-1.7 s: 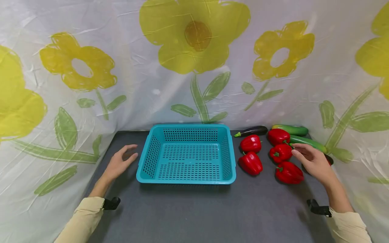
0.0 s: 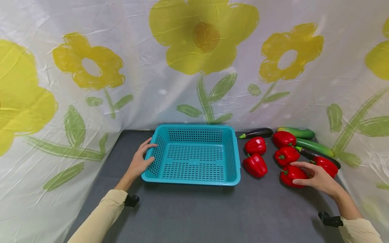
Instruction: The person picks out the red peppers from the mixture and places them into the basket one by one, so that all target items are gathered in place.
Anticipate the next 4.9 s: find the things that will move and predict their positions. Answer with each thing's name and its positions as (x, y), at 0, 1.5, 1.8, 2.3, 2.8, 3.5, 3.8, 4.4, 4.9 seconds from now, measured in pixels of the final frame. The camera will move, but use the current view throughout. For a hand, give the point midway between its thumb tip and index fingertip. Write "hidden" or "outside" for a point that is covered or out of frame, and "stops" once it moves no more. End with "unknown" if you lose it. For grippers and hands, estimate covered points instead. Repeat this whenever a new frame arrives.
red bell pepper: (294, 176) (279, 156) (269, 152) (248, 146) (233, 137) (214, 134) (207, 134) (198, 136) (191, 139)
right hand: (283, 171) (274, 150) (265, 146) (243, 139) (229, 131) (210, 128) (203, 128) (194, 130) (187, 132)

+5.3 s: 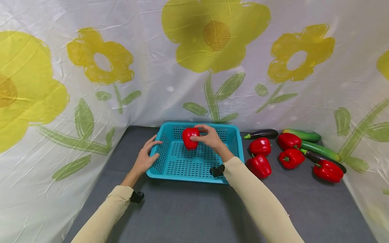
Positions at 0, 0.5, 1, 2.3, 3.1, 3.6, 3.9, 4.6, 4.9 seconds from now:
red bell pepper: (191, 138) (190, 143) (190, 146) stops
right hand: (187, 132) (186, 136) (186, 140) (191, 136) (198, 129) (205, 128) (211, 129) (227, 134) (235, 134)

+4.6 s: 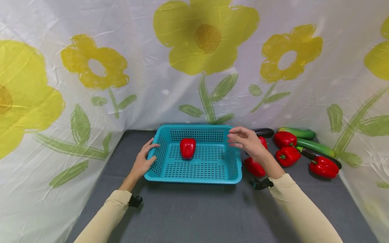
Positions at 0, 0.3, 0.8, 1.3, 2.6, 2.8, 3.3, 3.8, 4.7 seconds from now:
right hand: (223, 134) (230, 134) (239, 137) (247, 141) (253, 157) (252, 157) (250, 158) (249, 158) (251, 155)

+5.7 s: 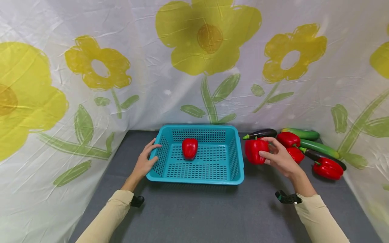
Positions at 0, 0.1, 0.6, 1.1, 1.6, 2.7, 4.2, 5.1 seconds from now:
red bell pepper: (257, 151) (255, 150) (248, 142) (239, 136) (231, 134) (214, 137) (205, 141) (206, 146)
right hand: (252, 146) (251, 144) (246, 137) (236, 131) (228, 128) (211, 130) (200, 134) (201, 139)

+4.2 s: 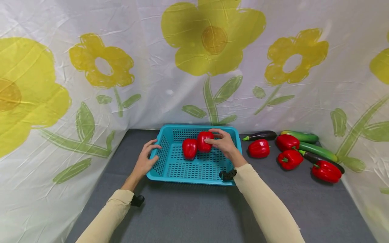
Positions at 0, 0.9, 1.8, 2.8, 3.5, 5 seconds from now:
right hand: (201, 135) (202, 139) (201, 141) (202, 137) (207, 130) (247, 138)

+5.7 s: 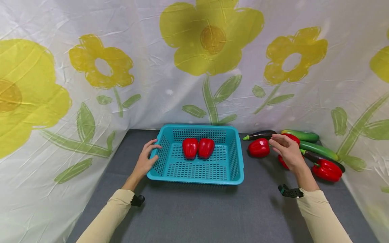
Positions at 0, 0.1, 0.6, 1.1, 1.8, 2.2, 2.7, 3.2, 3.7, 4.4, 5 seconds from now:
red bell pepper: (258, 148) (258, 148) (258, 148) (258, 148) (258, 147) (259, 147) (260, 147) (262, 146) (262, 145) (255, 138) (234, 134)
right hand: (263, 138) (263, 138) (258, 141) (254, 142) (253, 141) (253, 141) (255, 141) (258, 141) (259, 139) (253, 135) (230, 130)

